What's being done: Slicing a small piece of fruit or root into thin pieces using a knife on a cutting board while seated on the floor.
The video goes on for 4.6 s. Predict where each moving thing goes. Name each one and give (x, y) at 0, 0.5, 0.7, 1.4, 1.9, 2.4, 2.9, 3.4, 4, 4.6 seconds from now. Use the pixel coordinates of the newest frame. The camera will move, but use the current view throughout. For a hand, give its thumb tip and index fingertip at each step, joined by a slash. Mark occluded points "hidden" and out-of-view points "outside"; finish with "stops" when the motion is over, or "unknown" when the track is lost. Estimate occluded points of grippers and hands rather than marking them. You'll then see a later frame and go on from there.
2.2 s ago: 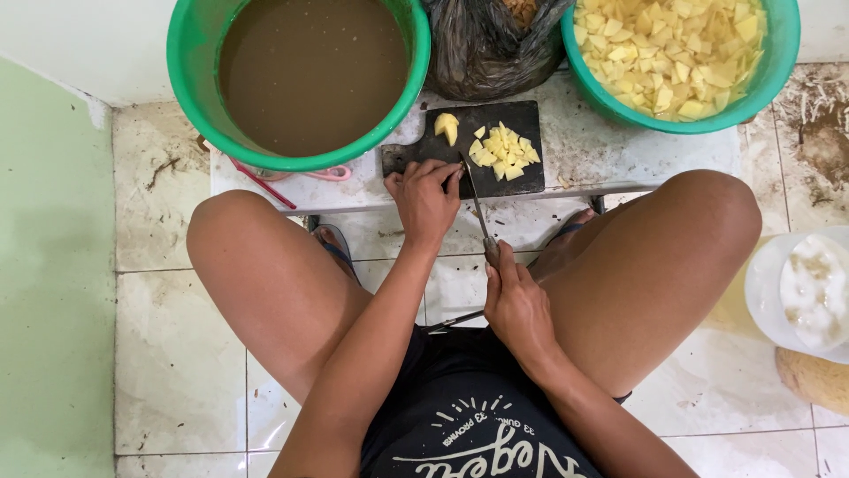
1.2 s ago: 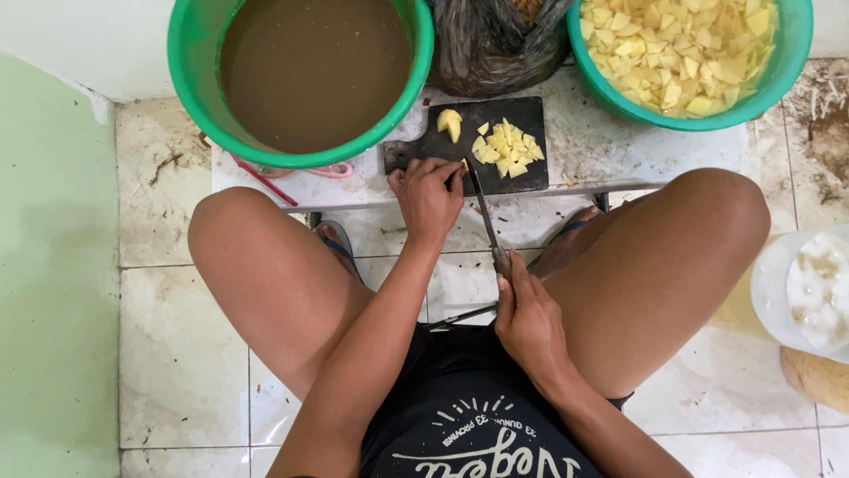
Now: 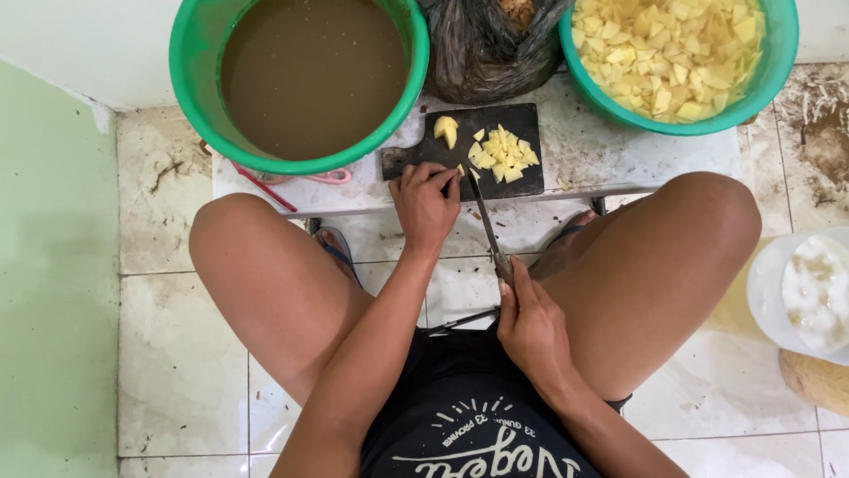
kitchen knife: (491, 236) (484, 227) (484, 229) (477, 220) (488, 237) (482, 233) (482, 231) (487, 238) (483, 234) (478, 224)
right hand: (503, 287)/(509, 258) (498, 280)/(504, 251) (497, 280)/(504, 250) (488, 272)/(496, 244) (502, 289)/(508, 261) (493, 282)/(500, 253) (490, 281)/(499, 252) (497, 288)/(504, 258) (494, 283)/(498, 254) (489, 273)/(495, 247)

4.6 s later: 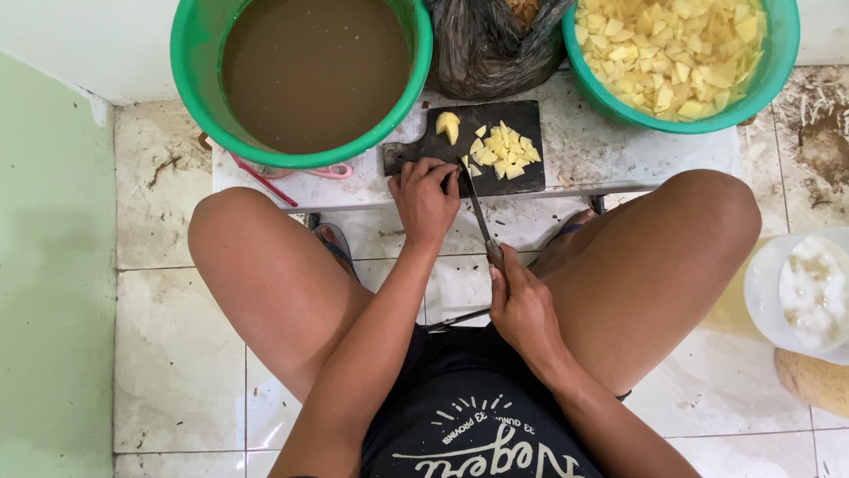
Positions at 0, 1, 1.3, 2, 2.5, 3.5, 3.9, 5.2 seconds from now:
kitchen knife: (482, 220) (488, 228) (485, 229) (487, 223) (513, 226) (531, 226) (500, 235) (502, 228)
small peeled yellow root piece: (460, 165) (460, 167) (459, 168) (454, 168) (483, 173) hidden hidden hidden
peeled yellow root chunk: (452, 133) (452, 133) (452, 133) (452, 133) (452, 133) (456, 132) (457, 143) (448, 154)
left hand: (454, 170)/(455, 168) (455, 169)/(455, 169) (455, 171)/(455, 169) (448, 172)/(448, 156) (479, 184)/(486, 174) (461, 146)/(454, 131) (458, 149)/(447, 143) (447, 158)/(453, 143)
right hand: (492, 269)/(498, 243) (502, 278)/(507, 249) (497, 277)/(503, 249) (499, 273)/(506, 242) (519, 265)/(528, 233) (552, 277)/(558, 250) (524, 281)/(531, 256) (523, 274)/(530, 249)

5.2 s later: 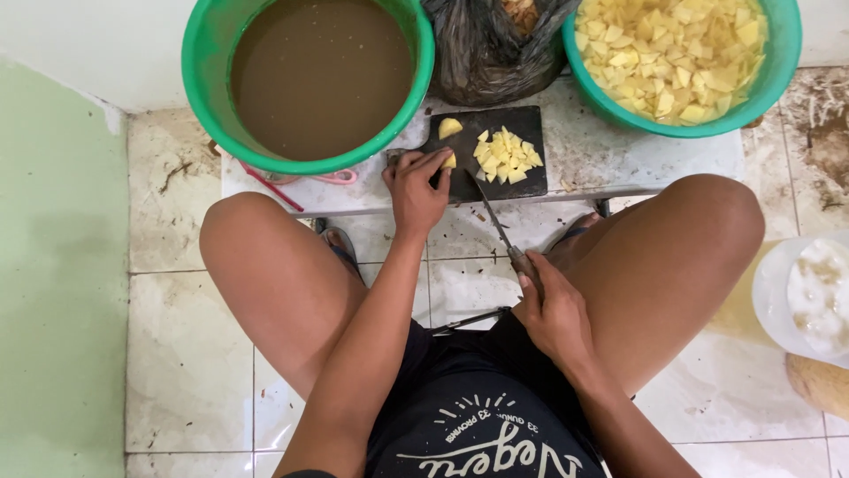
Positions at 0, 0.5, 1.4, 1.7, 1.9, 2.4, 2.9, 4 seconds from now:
kitchen knife: (501, 232) (496, 229) (495, 227) (495, 228) (495, 228) (495, 226) (487, 228) (482, 227)
right hand: (523, 278)/(529, 253) (501, 275)/(514, 251) (502, 272)/(514, 250) (502, 273)/(515, 251) (503, 273)/(514, 250) (505, 273)/(515, 247) (493, 274)/(505, 246) (480, 271)/(496, 244)

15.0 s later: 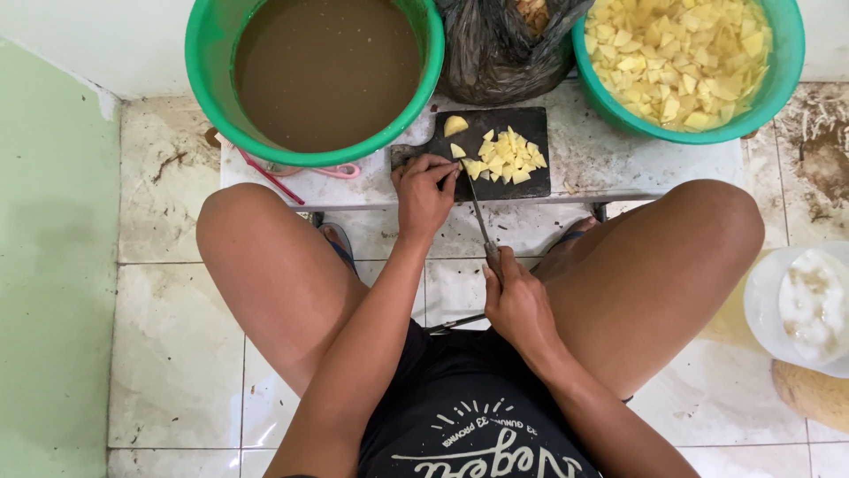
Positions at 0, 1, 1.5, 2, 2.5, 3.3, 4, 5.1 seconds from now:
kitchen knife: (482, 224) (483, 230) (487, 234) (480, 229) (488, 238) (476, 222) (468, 221) (565, 213)
left hand: (456, 167)/(458, 166) (455, 168)/(456, 165) (455, 169)/(456, 167) (455, 168)/(456, 165) (454, 167)/(456, 164) (453, 167)/(455, 166) (433, 166)/(444, 151) (510, 171)/(510, 155)
right hand: (482, 268)/(497, 245) (484, 271)/(497, 247) (492, 280)/(506, 255) (483, 269)/(496, 245) (495, 282)/(511, 260) (479, 265)/(494, 243) (474, 264)/(487, 239) (582, 252)/(590, 218)

